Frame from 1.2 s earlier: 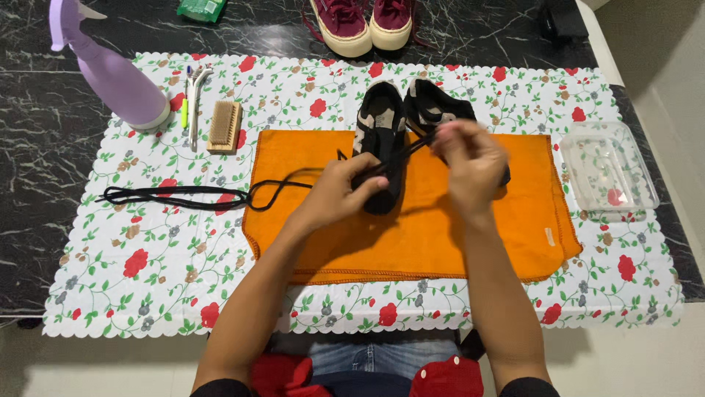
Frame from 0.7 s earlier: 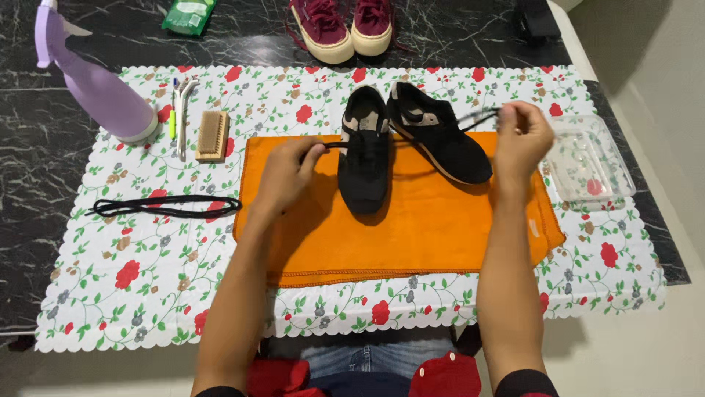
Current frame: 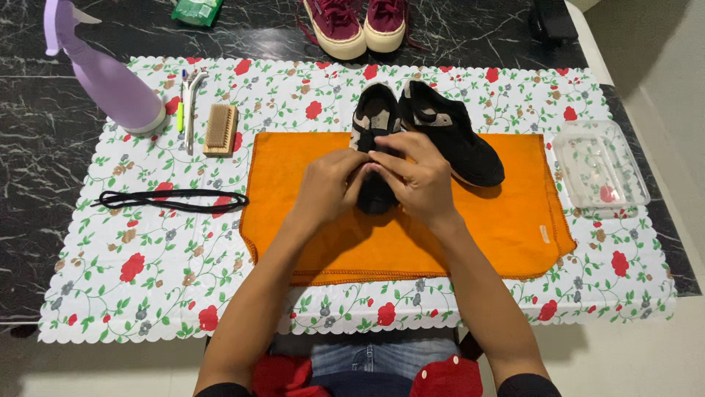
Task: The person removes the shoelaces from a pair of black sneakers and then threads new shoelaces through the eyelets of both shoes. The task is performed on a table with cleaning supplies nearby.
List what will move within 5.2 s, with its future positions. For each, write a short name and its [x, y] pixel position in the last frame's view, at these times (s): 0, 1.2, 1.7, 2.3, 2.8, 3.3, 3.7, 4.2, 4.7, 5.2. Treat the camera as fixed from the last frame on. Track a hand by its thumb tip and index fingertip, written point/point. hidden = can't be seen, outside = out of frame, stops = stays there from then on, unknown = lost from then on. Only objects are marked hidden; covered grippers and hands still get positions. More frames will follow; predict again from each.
black shoelace: [372, 163] [407, 175] [291, 153] [277, 225] [237, 203] [247, 207] [222, 210] [216, 208] [99, 214] [150, 191]
left hand: [371, 167]/[373, 162] [379, 172]/[376, 171] [284, 175]/[287, 179] [189, 186]/[190, 174] [110, 197]/[113, 191] [117, 194]/[104, 190] [112, 196]/[105, 192] [117, 196]/[101, 192] [228, 188]/[206, 163] [116, 186]/[109, 172]
right hand: [372, 162]/[371, 156] [436, 122]/[428, 121] [338, 123]/[337, 119] [196, 181]/[163, 159] [173, 206]/[160, 207] [177, 211]/[175, 203] [252, 211]/[248, 208] [328, 182]/[324, 180] [187, 196]/[190, 172] [232, 190]/[220, 172]

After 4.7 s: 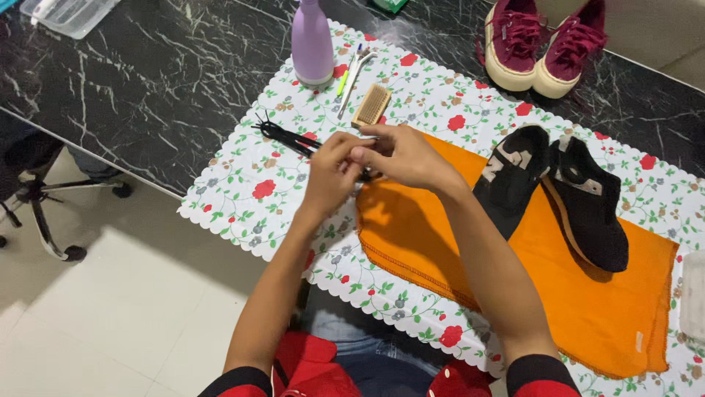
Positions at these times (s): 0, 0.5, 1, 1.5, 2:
black shoelace: [312, 146] [321, 139] [328, 149] [342, 151] [342, 151]
left hand: [376, 163]/[373, 135] [287, 121]/[286, 108] [316, 144]/[315, 125] [352, 131]/[350, 109] [483, 178]/[513, 151]
right hand: [355, 156]/[357, 137] [362, 162]/[359, 143] [341, 175]/[351, 146] [392, 163]/[403, 140] [506, 221]/[540, 213]

